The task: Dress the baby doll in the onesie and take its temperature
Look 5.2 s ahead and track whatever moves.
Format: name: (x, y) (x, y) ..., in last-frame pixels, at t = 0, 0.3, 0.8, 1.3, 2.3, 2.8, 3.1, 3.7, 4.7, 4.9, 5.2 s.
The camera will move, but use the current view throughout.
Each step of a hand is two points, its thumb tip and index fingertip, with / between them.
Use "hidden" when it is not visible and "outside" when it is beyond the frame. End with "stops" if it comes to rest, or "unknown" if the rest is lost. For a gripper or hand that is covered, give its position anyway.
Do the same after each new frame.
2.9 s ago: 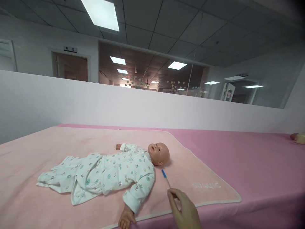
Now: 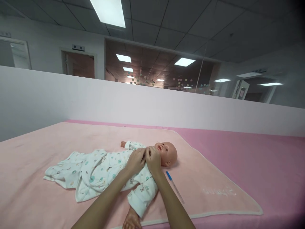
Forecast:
left hand: (145, 154)/(147, 154) (147, 152)/(149, 154) (145, 148)/(149, 150) (144, 149)/(145, 154) (137, 158)/(140, 158) (135, 157)/(138, 157) (135, 156)/(137, 157) (137, 156)/(136, 158) (138, 158)/(139, 155) stops
right hand: (149, 147)/(146, 153) (150, 155)/(145, 150) (148, 156)/(144, 148) (151, 154)/(146, 147) stops

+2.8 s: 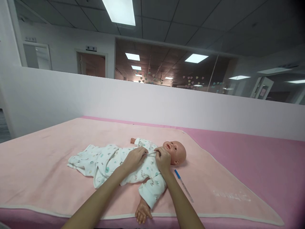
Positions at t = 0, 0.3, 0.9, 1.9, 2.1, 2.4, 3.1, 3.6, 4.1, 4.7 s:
white patterned onesie: (119, 162) (119, 162) (119, 162) (119, 162) (119, 162) (119, 162) (119, 162) (119, 162) (117, 162) (122, 170)
left hand: (145, 155)/(148, 155) (146, 154)/(147, 154) (147, 153)/(146, 155) (148, 155)/(149, 153) (147, 155)/(148, 153) (147, 155)/(148, 153) (147, 155)/(147, 156) (146, 152)/(145, 155) (143, 149)/(135, 161) (142, 162)/(133, 160)

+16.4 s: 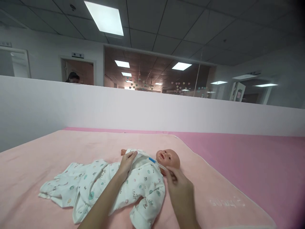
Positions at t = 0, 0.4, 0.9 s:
left hand: (138, 151)/(140, 156) (138, 149)/(139, 159) (132, 155)/(136, 153)
right hand: (169, 171)/(166, 171) (146, 158)/(143, 161) (146, 157)/(143, 159)

